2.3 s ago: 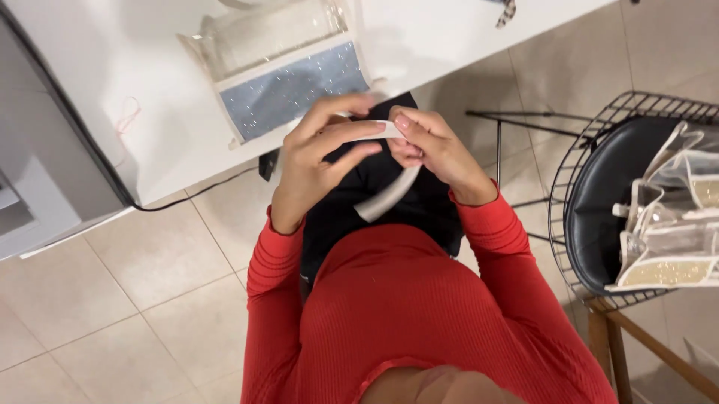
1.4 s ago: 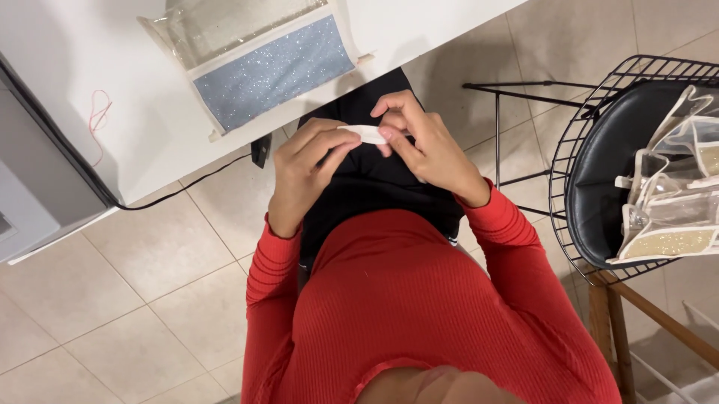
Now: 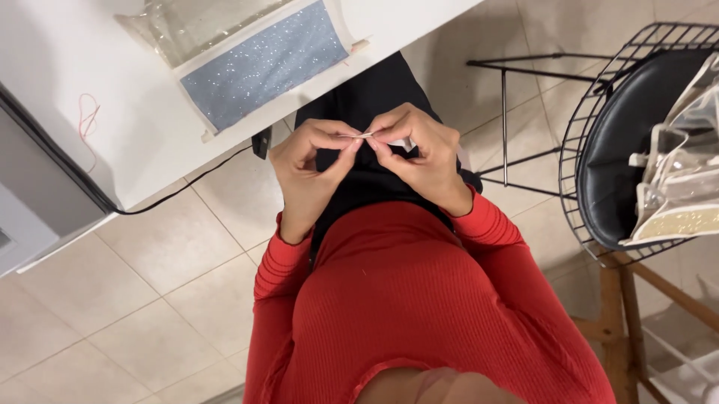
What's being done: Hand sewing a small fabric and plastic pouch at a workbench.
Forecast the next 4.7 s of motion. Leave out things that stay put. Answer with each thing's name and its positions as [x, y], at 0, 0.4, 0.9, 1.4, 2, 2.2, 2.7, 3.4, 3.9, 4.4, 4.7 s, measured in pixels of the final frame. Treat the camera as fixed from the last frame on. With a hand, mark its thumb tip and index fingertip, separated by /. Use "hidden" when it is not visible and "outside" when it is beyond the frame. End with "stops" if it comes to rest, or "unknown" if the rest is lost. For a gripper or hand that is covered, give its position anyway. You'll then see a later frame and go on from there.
cream fabric binding strip: [376, 138] [375, 139] [378, 134] [366, 146] [373, 137] [347, 148] [328, 156] [304, 179] [291, 176] [351, 140] [388, 137]
left hand: [359, 139]/[349, 144] [364, 143]/[352, 130] [345, 150]/[341, 159] [373, 144]/[358, 138] [332, 153]/[322, 166] [354, 153]/[340, 148] [343, 150]/[333, 152] [366, 141]/[364, 142] [341, 140]/[339, 142] [321, 148]/[316, 145] [302, 168]/[295, 162]
right hand: [369, 135]/[375, 138] [373, 134]/[378, 140] [381, 131]/[391, 135] [379, 140]/[389, 145] [403, 126]/[412, 132] [385, 140]/[394, 143] [392, 131]/[401, 136] [384, 139]/[391, 143] [395, 136]/[405, 108] [416, 124]/[426, 121] [455, 115]/[474, 110]

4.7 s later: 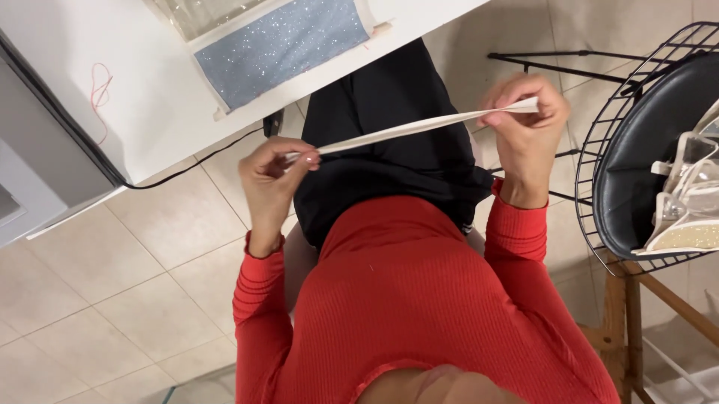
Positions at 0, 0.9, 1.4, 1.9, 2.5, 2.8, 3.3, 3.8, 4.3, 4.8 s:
cream fabric binding strip: [410, 128] [305, 94] [386, 150] [404, 100] [452, 144] [459, 138] [434, 122] [405, 118] [403, 125] [415, 125]
clear pouch with blue glitter panel: [267, 28] [278, 24] [382, 177] [397, 138] [389, 137] [387, 138] [399, 148] [395, 153] stops
left hand: [320, 154]/[313, 147] [264, 95]/[262, 93] [337, 158]/[336, 146] [373, 113]/[372, 103] [365, 110]/[364, 112] [356, 114]/[355, 116] [380, 124]/[375, 114] [383, 130]/[371, 124] [386, 130]/[375, 125] [387, 131]/[368, 116]
right hand: [481, 110]/[501, 106] [342, 64]/[344, 61] [452, 149]/[453, 148] [447, 116]/[453, 113] [395, 135]/[401, 128] [394, 143]/[400, 142] [392, 106]/[389, 98] [402, 115]/[396, 104] [398, 118]/[390, 116] [389, 121]/[382, 119]

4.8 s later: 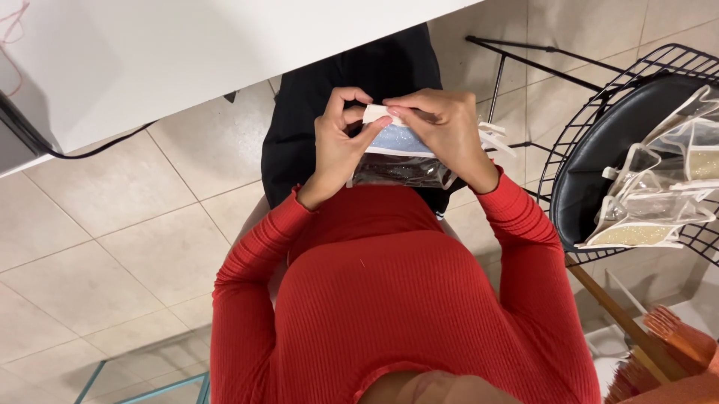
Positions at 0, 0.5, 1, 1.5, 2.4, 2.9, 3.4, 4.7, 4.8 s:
cream fabric binding strip: [421, 116] [432, 119] [452, 124] [453, 98] [431, 89] [418, 85] [454, 97] [453, 103] [452, 103]
clear pouch with blue glitter panel: [409, 151] [408, 151] [408, 152] [422, 139] [423, 134] [423, 135] [435, 131] [432, 143] [430, 143]
needle with red thread: [12, 28] [12, 28] [12, 28] [69, 55] [138, 89] [183, 56] [232, 43] hidden hidden
left hand: [389, 119]/[369, 101] [388, 121]/[370, 102] [372, 109]/[371, 103] [370, 96]/[372, 88] [378, 88]/[379, 82] [371, 87]/[373, 82] [378, 92]/[382, 84] [383, 103]/[383, 96] [383, 104]/[383, 97]
right hand: [393, 109]/[386, 106] [389, 110]/[382, 106] [385, 106]/[383, 103] [311, 82]/[305, 74] [290, 98]/[261, 66] [344, 75]/[323, 33] [210, 121]/[173, 52] [596, 113]/[609, 110] [435, 105]/[424, 95]

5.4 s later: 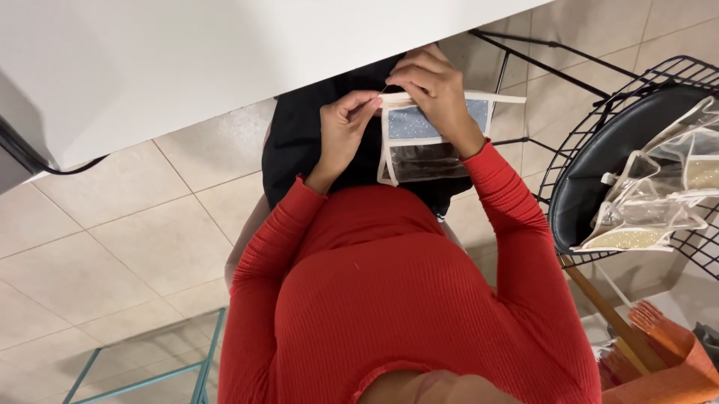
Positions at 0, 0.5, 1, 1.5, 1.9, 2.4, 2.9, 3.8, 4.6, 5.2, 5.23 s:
cream fabric binding strip: [463, 95] [465, 91] [463, 92] [463, 91] [455, 91] [434, 77] [440, 79] [441, 83] [458, 85] [452, 83] [452, 82]
needle with red thread: [393, 81] [389, 85] [391, 89] [388, 89] [395, 62] [402, 146] [444, 175] [391, 94] hidden hidden hidden
left hand: [380, 103]/[382, 94] [380, 104]/[384, 96] [381, 105]/[387, 95] [381, 104]/[386, 97] [378, 105]/[380, 98] [364, 99]/[367, 92] [369, 104]/[367, 94] [375, 108]/[373, 97] [379, 113]/[377, 101] [378, 120]/[373, 95] [377, 120]/[372, 96]
right hand: [389, 80]/[389, 80] [391, 81]/[389, 84] [392, 83]/[389, 87] [390, 83]/[388, 84] [375, 105]/[370, 100] [451, 170]/[451, 167] [486, 204]/[493, 206] [391, 96]/[394, 92] [387, 106]/[394, 106] [387, 113]/[392, 112] [387, 113]/[392, 112]

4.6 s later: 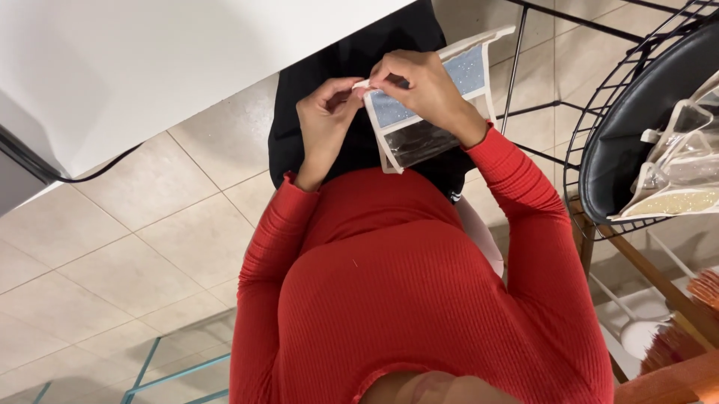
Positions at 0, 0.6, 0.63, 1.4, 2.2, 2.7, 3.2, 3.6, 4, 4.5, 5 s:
cream fabric binding strip: [445, 53] [438, 51] [438, 50] [431, 51] [426, 56] [428, 59] [430, 56] [436, 73] [450, 88] [454, 90] [446, 147]
clear pouch with blue glitter panel: [429, 110] [430, 115] [430, 115] [429, 114] [433, 107] [433, 109] [439, 104] [447, 110] [447, 111] [447, 106] [425, 134]
left hand: [364, 94]/[360, 81] [364, 101]/[354, 75] [363, 102]/[354, 77] [361, 102]/[359, 91] [367, 99]/[363, 89] [371, 105]/[365, 93] [370, 104]/[374, 100] [384, 130]/[394, 129] [386, 146]/[396, 147] [387, 150]/[401, 150] [395, 150]/[400, 147]
right hand: [370, 85]/[378, 85] [371, 93]/[376, 91] [371, 93]/[376, 92] [366, 95]/[373, 93] [385, 109]/[389, 111] [391, 118]/[394, 120] [388, 119]/[387, 123] [393, 139]/[391, 140] [394, 158]/[396, 158] [405, 159]/[411, 154] [421, 128]/[426, 127]

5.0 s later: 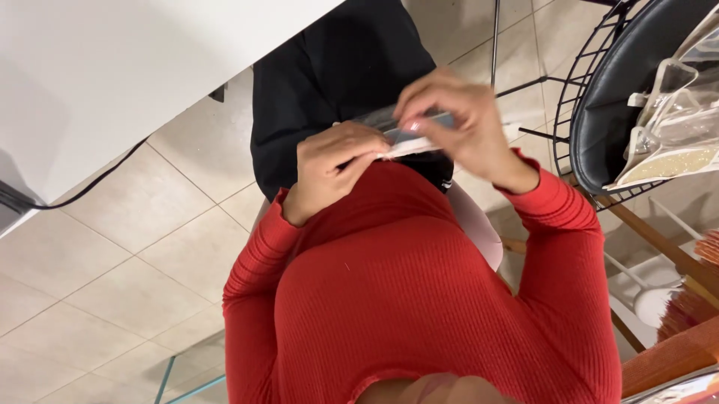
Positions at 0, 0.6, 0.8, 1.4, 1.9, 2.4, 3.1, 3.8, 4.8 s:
cream fabric binding strip: [433, 141] [449, 139] [449, 140] [469, 120] [448, 136] [476, 127] [476, 136] [467, 154] [421, 158]
clear pouch with blue glitter panel: [410, 130] [438, 122] [438, 122] [442, 117] [421, 126] [433, 124] [440, 121] [419, 127] [417, 121]
needle with red thread: hidden hidden hidden [396, 99] [395, 98] [384, 102] [385, 108] [390, 165] [379, 151]
left hand: [382, 149]/[386, 146] [374, 151]/[379, 145] [375, 151]/[380, 146] [377, 145]/[383, 145] [374, 145]/[378, 142] [377, 129]/[390, 135] [381, 130]/[374, 143] [376, 172]/[377, 177] [372, 151]/[376, 150]
right hand: [405, 125]/[410, 123] [667, 14]/[657, 6] [673, 8]/outside [406, 145]/[404, 139] [405, 141]/[407, 142] [391, 135]/[396, 138] [393, 136]/[391, 135] [404, 150]/[397, 157] [388, 141]/[385, 145]

